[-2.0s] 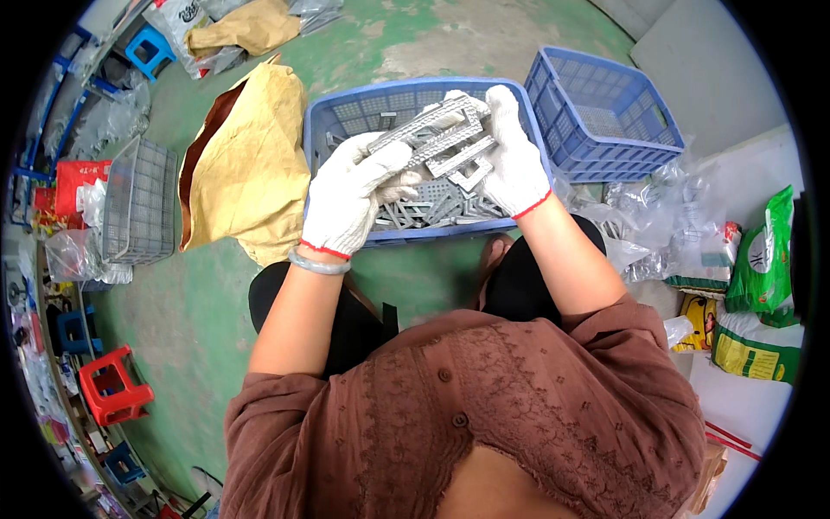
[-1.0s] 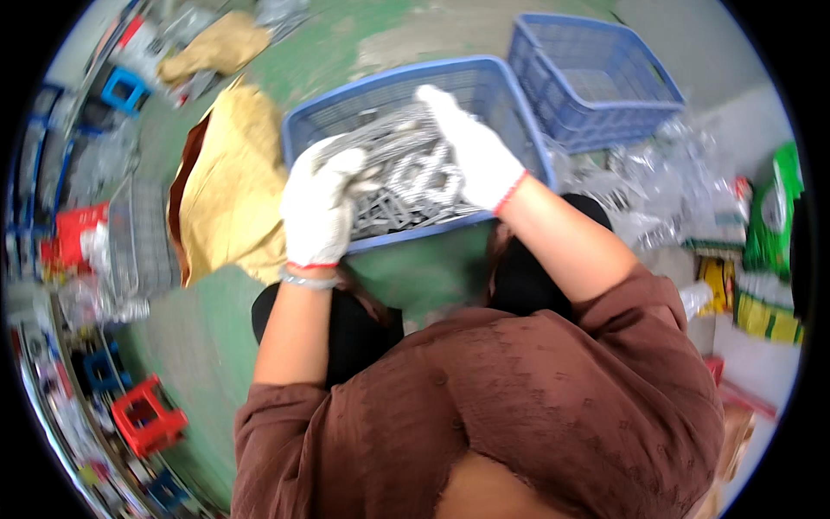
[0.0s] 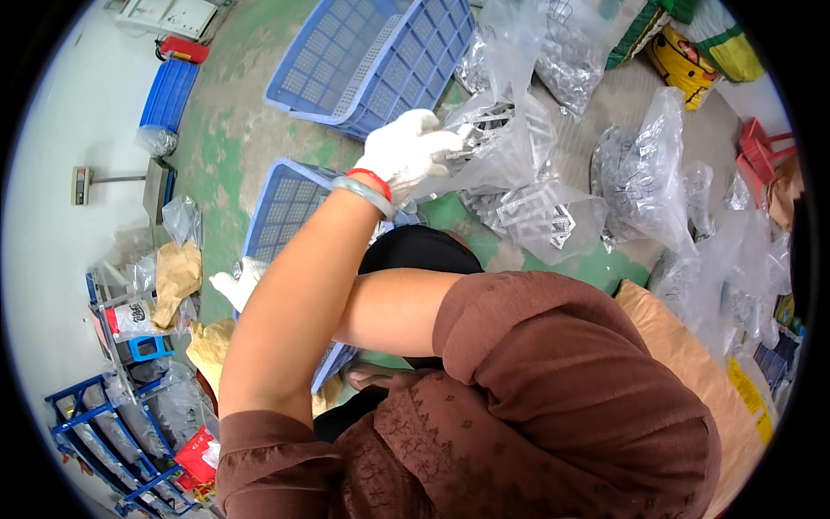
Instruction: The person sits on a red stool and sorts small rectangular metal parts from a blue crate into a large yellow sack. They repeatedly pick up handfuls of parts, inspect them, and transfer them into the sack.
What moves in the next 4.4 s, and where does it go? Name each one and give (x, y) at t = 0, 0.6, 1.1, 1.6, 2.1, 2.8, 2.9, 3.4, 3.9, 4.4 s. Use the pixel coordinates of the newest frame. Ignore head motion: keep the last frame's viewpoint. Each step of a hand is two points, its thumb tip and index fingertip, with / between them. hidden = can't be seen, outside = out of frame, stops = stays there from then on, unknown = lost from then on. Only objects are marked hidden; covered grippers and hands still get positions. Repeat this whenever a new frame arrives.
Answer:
rectangular metal frame part: hidden (220, 282) (220, 315) (234, 314) (233, 313) (228, 325) (228, 327) (229, 332) (232, 331) (239, 342)
rectangular metal frame part: hidden (235, 293) (221, 329) (230, 316) (225, 311) (261, 318) (262, 321) (265, 323) (267, 324) (268, 331)
left hand: (452, 140)/(432, 124) (192, 309)/(210, 298) (244, 330)/(231, 309) (252, 328)/(236, 306) (251, 332)/(240, 321) (239, 351)/(240, 344) (239, 352)/(238, 343) (240, 358)/(239, 345) (242, 355)/(230, 342) (240, 363)/(230, 369)
right hand: (238, 272)/(239, 273) (198, 231)/(197, 254) (191, 269)/(200, 295) (203, 263)/(220, 279) (204, 248)/(212, 270) (202, 264)/(212, 288) (203, 266)/(213, 291) (204, 268)/(214, 296) (204, 270)/(217, 296) (203, 283)/(212, 299)

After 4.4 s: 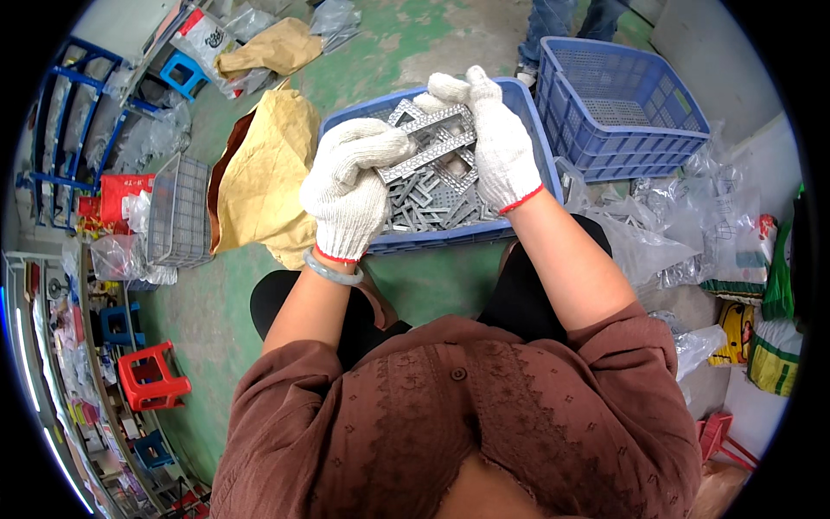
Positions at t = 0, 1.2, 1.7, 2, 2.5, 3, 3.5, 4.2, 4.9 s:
rectangular metal frame part: (427, 141) (399, 131) (397, 128) (396, 129) (396, 131) (378, 143) (364, 153) (228, 128) hidden
rectangular metal frame part: (454, 166) (442, 166) (445, 168) (444, 168) (444, 171) (430, 172) (414, 181) (416, 177) (403, 170)
left hand: (395, 155)/(396, 147) (381, 156)/(378, 141) (366, 148)/(383, 140) (360, 149)/(383, 141) (354, 150)/(382, 140) (354, 155)/(364, 140) (321, 163)/(344, 157) (226, 129)/(225, 128) (372, 168)/(381, 163)
right hand: (482, 74)/(433, 86) (457, 99)/(433, 91) (453, 93)/(425, 116) (450, 95)/(423, 115) (447, 105)/(426, 110) (434, 126)/(413, 115) (411, 129)/(395, 131) (401, 139)/(395, 138) (408, 97)/(385, 115)

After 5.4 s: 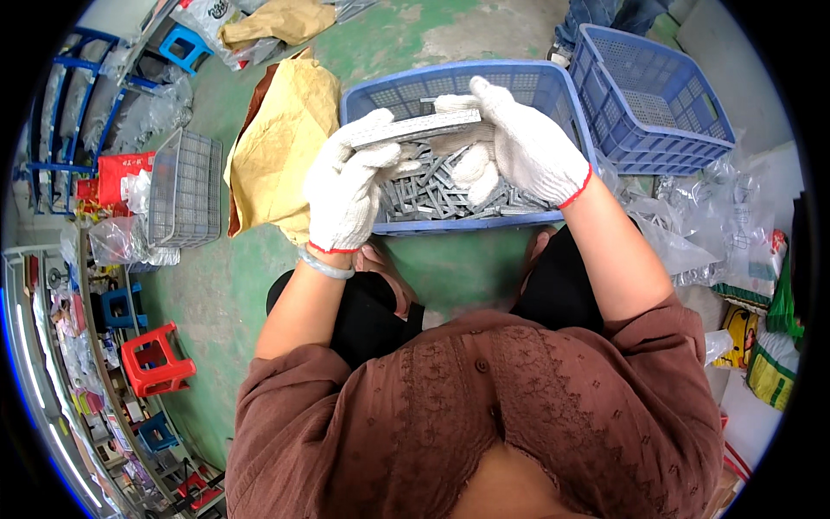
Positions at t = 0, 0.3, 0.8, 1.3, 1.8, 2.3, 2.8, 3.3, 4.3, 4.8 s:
rectangular metal frame part: (418, 128) (419, 130) (425, 141) (421, 147) (249, 90) hidden hidden hidden hidden hidden
left hand: (379, 147)/(380, 115) (385, 153)/(382, 113) (405, 172)/(370, 98) (408, 175)/(388, 115) (244, 103)/(236, 90) (272, 119)/(259, 108) (355, 173)/(342, 158) (337, 192)/(327, 170) (350, 193)/(337, 176) (349, 194)/(339, 175)
right hand: (480, 86)/(440, 112) (477, 105)/(444, 105) (475, 139)/(454, 79) (469, 147)/(447, 84) (456, 143)/(440, 108) (470, 128)/(465, 104) (473, 165)/(470, 145) (431, 160)/(409, 149) (418, 151)/(414, 145) (412, 151)/(412, 137)

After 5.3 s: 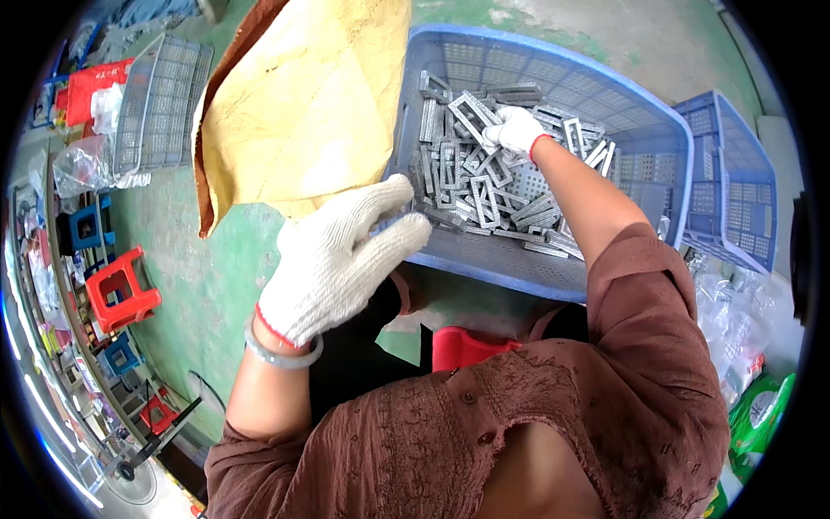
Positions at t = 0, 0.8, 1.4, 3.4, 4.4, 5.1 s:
rectangular metal frame part: (476, 121) (602, 298) (606, 301) hidden hidden hidden
rectangular metal frame part: hidden (573, 333) (601, 322) (732, 196) (596, 259) (622, 305)
rectangular metal frame part: hidden (571, 303) (635, 248) (695, 230) (647, 229) (658, 279)
left hand: (414, 238)/(402, 197) (576, 296)/(623, 206) (573, 304)/(606, 252) unknown
right hand: (485, 136)/(491, 131) (611, 317)/(578, 304) (648, 281)/(615, 275) (715, 220)/(707, 204) (593, 305)/(639, 243) (647, 329)/(657, 260)

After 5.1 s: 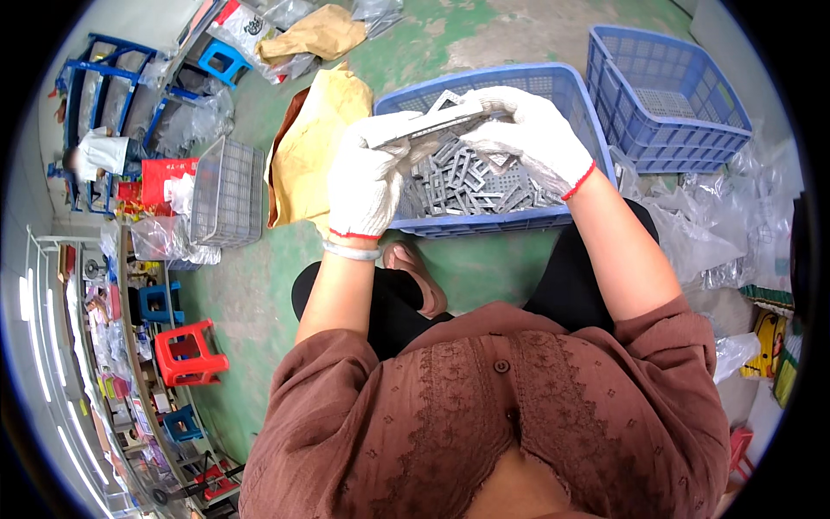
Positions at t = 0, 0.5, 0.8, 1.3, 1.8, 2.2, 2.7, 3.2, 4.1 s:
rectangular metal frame part: (431, 126) (431, 129) (409, 132) (424, 211) (417, 220) (413, 219) (416, 220) (416, 220) (411, 210)
rectangular metal frame part: (453, 110) (451, 111) (454, 112) (457, 143) (443, 141) (433, 144) (440, 140) (447, 140) (429, 162)
left hand: (402, 140)/(404, 124) (404, 143)/(408, 120) (370, 140)/(370, 111) (417, 131)/(432, 129) (412, 165)/(414, 132) (408, 164)/(407, 129) (413, 160)/(414, 132) (426, 163)/(423, 136) (396, 156)/(411, 128)
right hand: (473, 135)/(461, 109) (476, 133)/(465, 109) (472, 136)/(464, 98) (468, 160)/(448, 99) (478, 142)/(453, 116) (466, 155)/(449, 118) (469, 145)/(452, 123) (472, 137)/(456, 116) (433, 217)/(426, 173)

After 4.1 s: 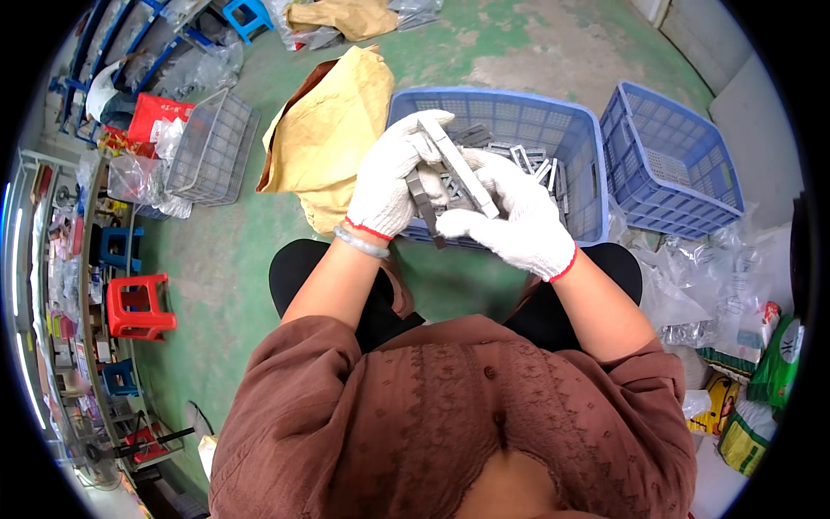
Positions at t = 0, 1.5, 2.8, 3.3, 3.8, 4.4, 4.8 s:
rectangular metal frame part: (424, 208) (414, 198) (415, 201) (418, 201) (413, 205) (416, 204) (327, 155)
rectangular metal frame part: (458, 166) (454, 159) (447, 162) (446, 165) (443, 172) (441, 183) (322, 122)
left hand: (425, 151)/(445, 128) (415, 122)/(428, 107) (408, 125)/(437, 121) (410, 128)/(441, 123) (403, 122)/(437, 118) (419, 143)/(433, 133) (287, 112)/(294, 106)
right hand: (452, 220)/(452, 175) (456, 210)/(432, 183) (454, 205)/(437, 197) (444, 217)/(433, 193) (439, 227)/(448, 193) (444, 238)/(458, 177) (437, 175)/(430, 131)

